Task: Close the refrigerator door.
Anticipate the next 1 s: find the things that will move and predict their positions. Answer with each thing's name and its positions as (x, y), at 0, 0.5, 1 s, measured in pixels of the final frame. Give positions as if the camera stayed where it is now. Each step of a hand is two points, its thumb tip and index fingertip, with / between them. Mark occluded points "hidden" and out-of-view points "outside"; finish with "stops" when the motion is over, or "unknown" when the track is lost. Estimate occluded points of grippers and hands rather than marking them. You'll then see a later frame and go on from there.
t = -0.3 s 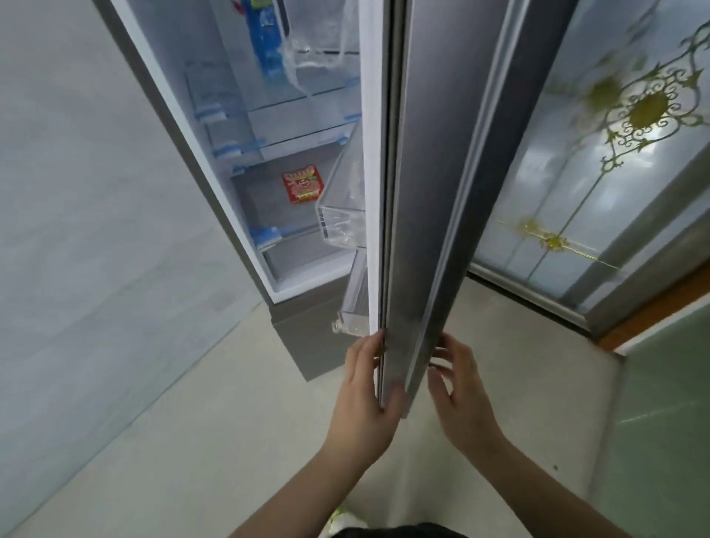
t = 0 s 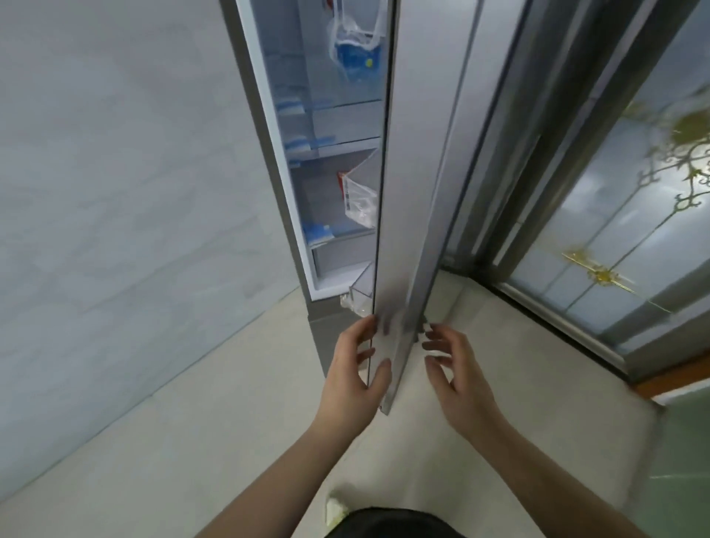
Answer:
gray refrigerator door: (430, 194) (374, 157) (362, 124)
left hand: (386, 362)/(372, 318) (332, 276)/(312, 232) (320, 227)/(305, 176)
right hand: (425, 359)/(427, 327) (372, 258)/(380, 218) (353, 219)/(375, 161)

